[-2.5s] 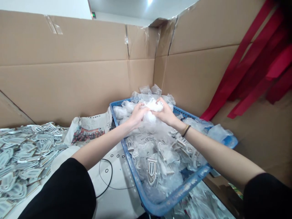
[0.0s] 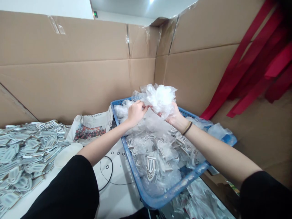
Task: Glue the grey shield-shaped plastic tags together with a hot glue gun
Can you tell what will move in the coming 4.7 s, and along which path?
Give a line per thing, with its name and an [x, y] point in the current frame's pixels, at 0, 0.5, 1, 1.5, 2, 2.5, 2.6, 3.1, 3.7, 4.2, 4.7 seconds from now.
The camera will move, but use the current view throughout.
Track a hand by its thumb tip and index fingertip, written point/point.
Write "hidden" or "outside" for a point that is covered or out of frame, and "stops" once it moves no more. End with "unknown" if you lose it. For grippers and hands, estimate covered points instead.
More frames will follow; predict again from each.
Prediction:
crumpled wad of clear plastic bags: [161, 100] [158, 102] [153, 106] [155, 108] [147, 115] [149, 122] [149, 123] [145, 112] [147, 125] stops
white plastic bag bundle: [121, 111] [121, 111] [121, 111] [121, 111] [121, 111] [121, 111] [121, 111] [121, 111] [121, 111] [129, 111] [127, 109]
left hand: [148, 106]/[146, 110] [143, 112]/[149, 103] [145, 109]/[153, 100] [151, 114]/[159, 100] [140, 117]/[151, 103] [143, 118]/[157, 111] [143, 119]/[158, 112] [139, 114]/[147, 97] [139, 122]/[151, 115] [121, 110]/[129, 103] [121, 111]/[125, 103]
right hand: [163, 98]/[158, 98] [160, 98]/[156, 102] [152, 106]/[160, 100] [159, 111]/[155, 104] [147, 121]/[141, 112] [148, 116]/[152, 118] [150, 115]/[153, 118] [146, 114]/[143, 109] [145, 132]/[140, 121] [161, 132]/[154, 124] [142, 156]/[142, 156]

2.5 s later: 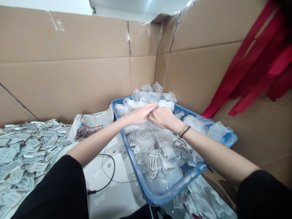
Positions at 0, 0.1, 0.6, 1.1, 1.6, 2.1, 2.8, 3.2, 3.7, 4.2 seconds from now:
crumpled wad of clear plastic bags: [150, 120] [150, 122] [146, 111] [149, 123] stops
white plastic bag bundle: [122, 109] [122, 109] [122, 109] [122, 109] [130, 110] [128, 107] stops
left hand: [144, 117]/[159, 109] [145, 118]/[159, 110] [141, 112]/[149, 96] [140, 120]/[152, 113] [122, 109]/[130, 102] [121, 109]/[125, 102] stops
right hand: [149, 115]/[153, 116] [151, 114]/[154, 116] [148, 112]/[145, 108] [146, 130]/[141, 120] [161, 130]/[155, 123] [144, 154]/[144, 154] [141, 128]/[136, 125] [137, 119]/[136, 119] [139, 121]/[138, 119] [142, 115]/[140, 106]

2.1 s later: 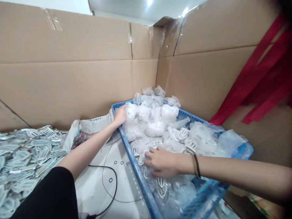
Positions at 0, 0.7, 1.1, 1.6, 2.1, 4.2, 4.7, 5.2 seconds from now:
white plastic bag bundle: [130, 113] [128, 111] [129, 111] [129, 111] [129, 111] [124, 114] stops
bunch of clear plastic wrappers: [148, 113] [148, 113] [148, 113] [148, 113] [145, 109] hidden [167, 116] [155, 123]
right hand: [150, 168]/[150, 167] [144, 135]/[138, 131] [140, 126]/[138, 125] [142, 127]/[140, 124] [144, 120]/[142, 110] unknown

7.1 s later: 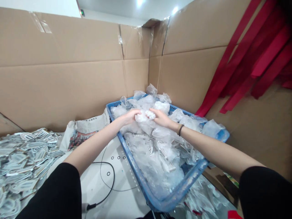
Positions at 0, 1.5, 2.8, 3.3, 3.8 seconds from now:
white plastic bag bundle: [118, 111] [118, 111] [114, 94] [117, 101] [117, 101]
bunch of clear plastic wrappers: [145, 119] [155, 120] [140, 128] stops
loose bunch of translucent plastic bags: [146, 100] [146, 100] [140, 102] [144, 103] [145, 98]
left hand: [143, 116]/[144, 113] [156, 118]/[154, 112] [108, 92]/[109, 94] [111, 98]/[112, 100] [110, 99]/[110, 101]
right hand: [151, 118]/[150, 117] [153, 113]/[154, 109] [135, 105]/[135, 105] [133, 120]/[129, 109] [137, 107]/[137, 106]

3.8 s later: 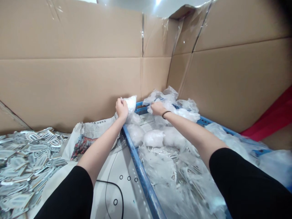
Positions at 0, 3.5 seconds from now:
loose bunch of translucent plastic bags: [162, 102] [252, 106]
left hand: [123, 101]/[123, 104] [149, 122]/[151, 118]
right hand: [152, 112]/[152, 111] [237, 99]/[243, 103]

